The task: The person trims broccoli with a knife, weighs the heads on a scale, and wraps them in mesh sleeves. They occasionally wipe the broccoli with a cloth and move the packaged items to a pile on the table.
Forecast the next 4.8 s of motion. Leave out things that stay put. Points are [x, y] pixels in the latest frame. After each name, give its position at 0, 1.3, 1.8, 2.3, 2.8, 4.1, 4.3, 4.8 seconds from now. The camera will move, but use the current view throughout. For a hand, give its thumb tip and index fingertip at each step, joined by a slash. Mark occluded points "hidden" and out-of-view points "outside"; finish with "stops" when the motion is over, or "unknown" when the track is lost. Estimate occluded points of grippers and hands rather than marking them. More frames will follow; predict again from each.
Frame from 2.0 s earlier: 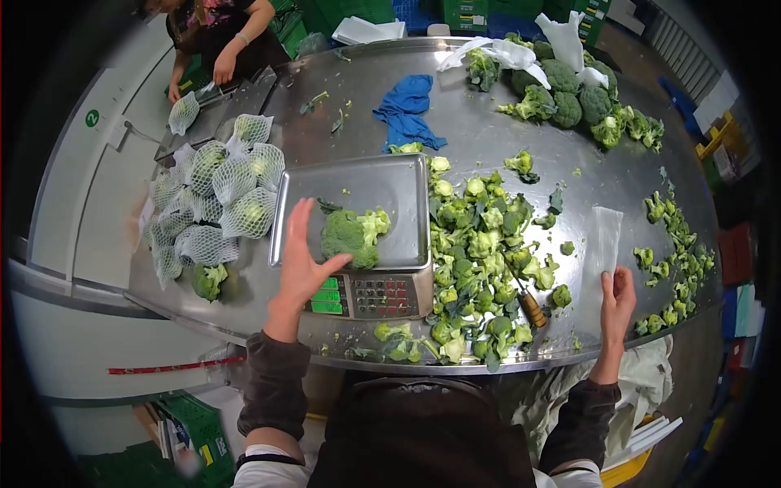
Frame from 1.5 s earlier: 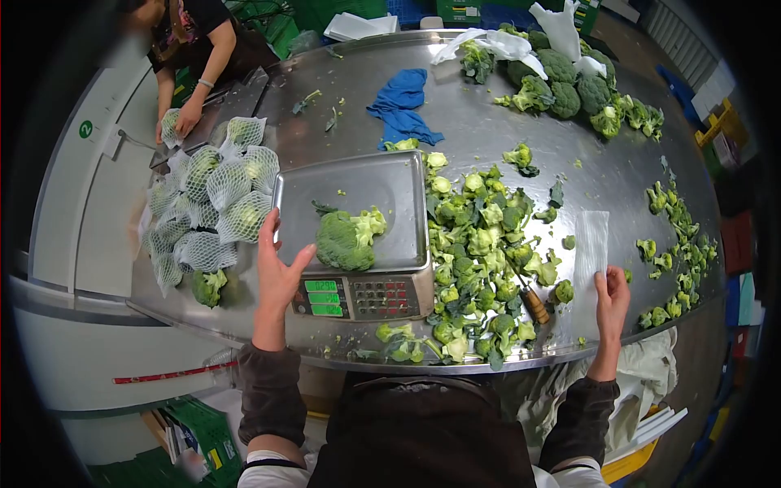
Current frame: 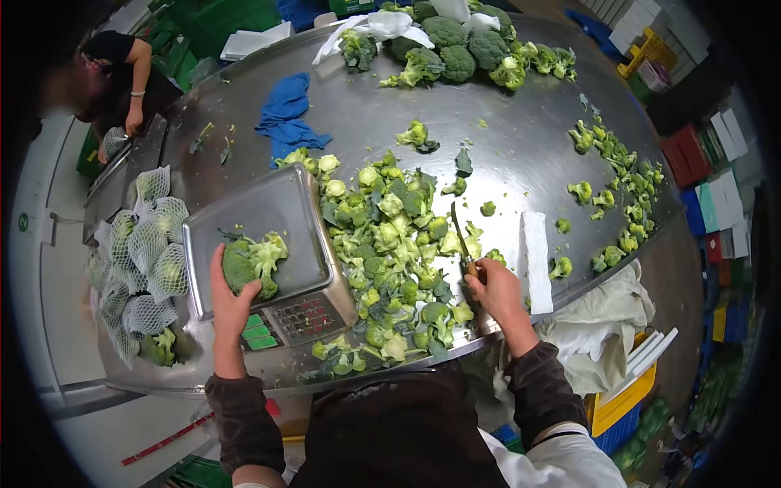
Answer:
wooden-handled knife: [465, 250] [467, 241] [469, 257] [406, 309] [438, 270] [461, 277] stops
small broccoli floret: hidden [418, 267] [395, 296] [390, 330] [392, 317] [386, 297] [357, 286] [267, 257]
left hand: [253, 285]/[223, 247] [416, 287]/[405, 262] [403, 316]/[391, 289] [390, 312]/[420, 315] [385, 304]/[410, 314] [369, 297]/[375, 290] [329, 307]/[344, 294] [240, 261]/[232, 250]
right hand: [472, 277]/[481, 265] [458, 263]/[459, 266] [479, 287]/[481, 278] [431, 322]/[444, 309] [464, 286]/[470, 292] [397, 331]/[400, 284] [351, 304]/[356, 263] [264, 267]/[265, 244]

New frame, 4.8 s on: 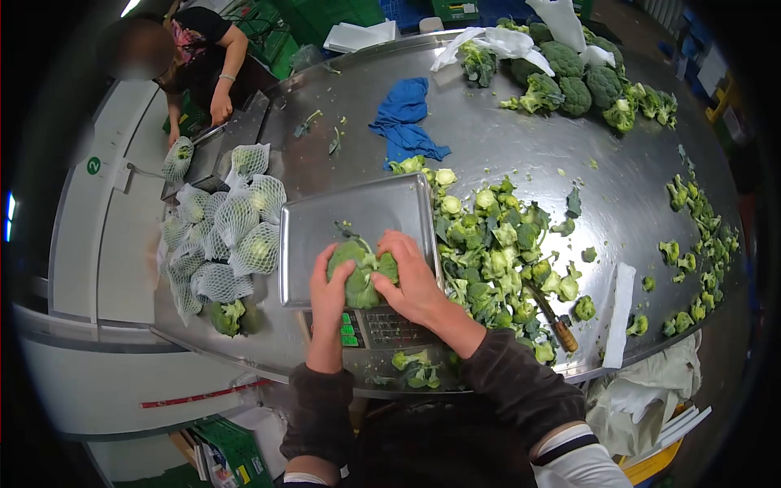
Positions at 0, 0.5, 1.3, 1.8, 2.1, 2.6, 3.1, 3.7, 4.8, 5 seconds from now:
white foam mesh sleeve: [620, 315] [620, 315] [620, 315] [620, 315] [620, 315] [620, 315] [620, 315] [607, 292] [441, 379] [472, 377]
small broccoli floret: [386, 267] [380, 275] [370, 279] [363, 282] hidden hidden hidden [386, 276] stops
left hand: [348, 261]/[339, 247] [349, 272]/[341, 250] [351, 280]/[337, 247] [348, 277]/[341, 243] [350, 276]/[343, 244] [350, 276]/[344, 250] [334, 264]/[331, 232] [514, 335]/[515, 307] [419, 319]/[425, 293] [412, 321]/[417, 296]
right hand: [378, 276]/[384, 253] [372, 280]/[379, 258] [363, 255]/[360, 228] [362, 257]/[363, 232] [337, 249]/[330, 235] [325, 238]/[327, 236] [351, 256]/[356, 218] [598, 320]/[597, 313] [428, 315]/[422, 308] [417, 322]/[414, 305]

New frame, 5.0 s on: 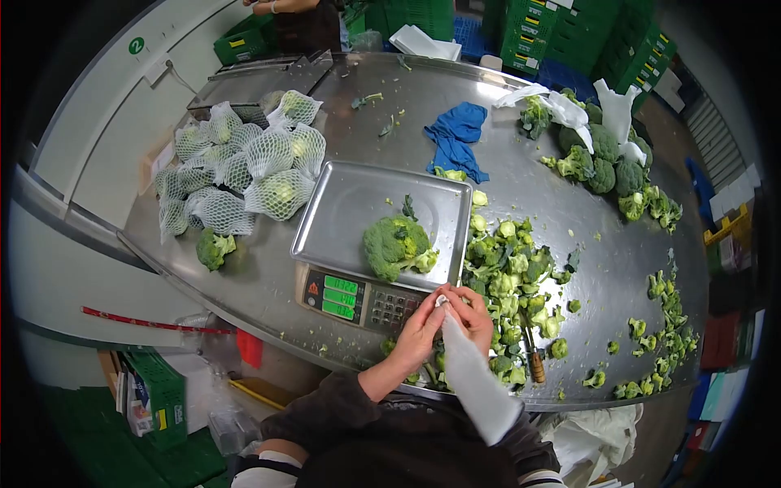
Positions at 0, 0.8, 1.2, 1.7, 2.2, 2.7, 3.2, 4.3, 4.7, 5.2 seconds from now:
trimmed broccoli head: [394, 246] [394, 246] [394, 246] [386, 304] [368, 327] [359, 315] [218, 173] [213, 178] [232, 179] [247, 184]
white foam mesh sleeve: [473, 372] [383, 361] [393, 269] [379, 312] [364, 329] [358, 313] [218, 173] [213, 178] [232, 179] [247, 184]
leafy broccoli head: [628, 176] [628, 176] [628, 176] [628, 176] [628, 176] [628, 176] [628, 176] [627, 174] [617, 192] [389, 232]
left hand: [440, 306]/[444, 286] [372, 290]/[398, 306] [351, 263]/[359, 256] [336, 256]/[392, 266] [336, 283]/[365, 287] [335, 280]/[361, 277] [220, 198]/[213, 185] [210, 192]/[203, 190] [228, 203]/[221, 196] [282, 214]/[278, 193]
right hand: [445, 308]/[447, 291] [416, 322]/[399, 332] [428, 255]/[429, 241] [434, 282]/[412, 296] [441, 291]/[419, 304] [411, 291]/[397, 296] [430, 295]/[420, 296] [619, 187]/[633, 159] [614, 203]/[633, 181] [386, 240]/[402, 196]

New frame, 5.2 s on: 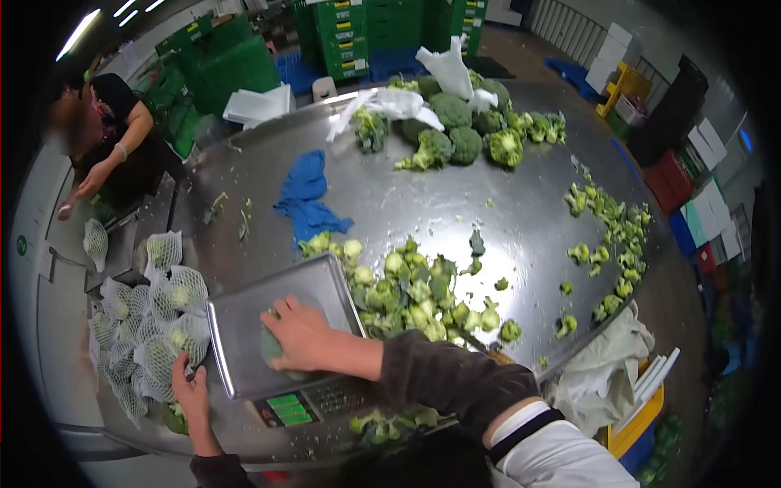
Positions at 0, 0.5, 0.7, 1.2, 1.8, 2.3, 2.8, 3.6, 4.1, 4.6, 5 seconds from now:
bunch of broccoli heads: [455, 129] [455, 129] [455, 129] [455, 129] [455, 129] [455, 129] [455, 129] [494, 227] [455, 270] stops
bundle of white foam sleeves: [430, 88] [430, 88] [430, 88] [430, 88] [430, 88] [430, 88] [430, 88] [430, 88] [430, 88] [453, 151] [534, 199]
left hand: [199, 372]/[185, 356] [243, 408]/[229, 389] [259, 399]/[243, 377] [251, 396]/[232, 375] [330, 260]/[336, 248] [416, 118]/[402, 113] [451, 88]/[436, 85] [479, 186]/[479, 179] [377, 92]/[364, 85] [440, 149]/[440, 143] [415, 118]/[410, 106]
right hand: [279, 364]/[269, 314] [490, 330]/[491, 314] [496, 334]/[498, 317] [521, 317]/[523, 290] [600, 328]/[608, 300] [575, 130]/[570, 115] [518, 83]/[520, 80] [494, 162]/[485, 163] [453, 76]/[460, 61] [468, 141]/[455, 136] [454, 98]/[453, 91]

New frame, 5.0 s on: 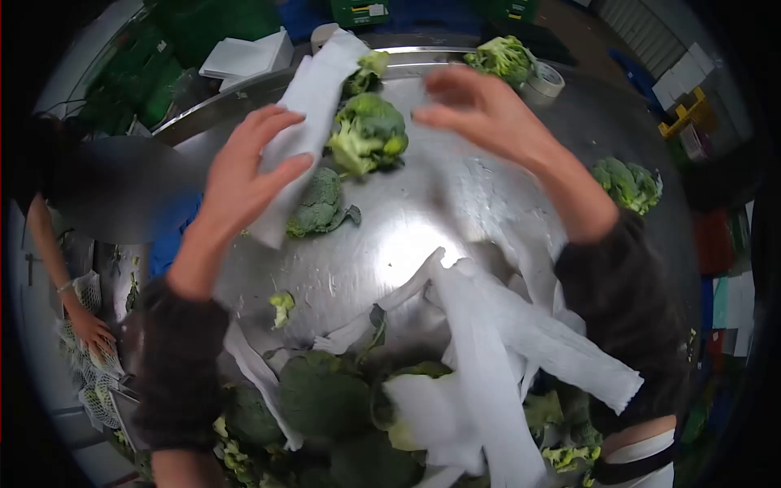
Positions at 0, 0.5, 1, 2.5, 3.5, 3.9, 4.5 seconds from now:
white foam mesh sleeve: [305, 122] [287, 101] [322, 281] [334, 284] [322, 305] [312, 292] [312, 292]
broccoli head with dark leaves: [317, 204] [310, 201] [291, 383] stops
pale-stemmed broccoli head: [367, 134] [367, 134] [381, 384] [372, 394] stops
small broccoli head: [365, 71] [349, 90] [473, 373] [456, 375] [456, 375] hidden hidden
round broccoli head: [502, 62] [502, 62] [502, 62] [541, 84] [406, 345] stops
left hand: [305, 178]/[302, 138] [320, 165]/[279, 103] [259, 381]/[270, 321] [333, 368]/[303, 289] [305, 310]/[299, 282] outside/[251, 465] outside
right hand: [422, 126]/[434, 95] [360, 97]/[359, 73] [425, 334]/[403, 307] [542, 92]/[569, 62] [388, 347]/[398, 288] outside/[490, 407] outside

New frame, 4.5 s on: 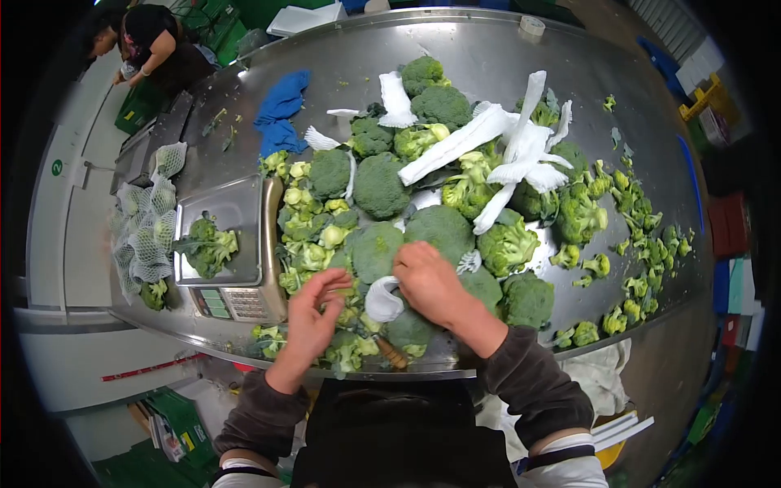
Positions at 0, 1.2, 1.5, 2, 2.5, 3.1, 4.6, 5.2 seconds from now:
leafy broccoli head: [207, 248] [207, 248] [207, 248] [207, 248] [162, 312] [215, 314] [151, 258] [147, 271]
white foam mesh sleeve: [383, 296] [290, 335] [240, 302] [222, 276] [177, 323] [232, 312] [156, 255] [152, 267]
left hand: [339, 300]/[339, 272] [241, 318]/[250, 299] [171, 292]/[175, 293] [200, 279]/[209, 275] [135, 291]/[163, 288] [191, 293]/[198, 286] [139, 274]/[146, 258] [137, 287]/[144, 271]
right hand: [411, 281]/[393, 261] [234, 311]/[233, 288] [228, 302]/[227, 301] [197, 261]/[198, 243] [168, 314]/[174, 316] [233, 330]/[233, 317] [241, 349]/[250, 341] [235, 343]/[248, 337]

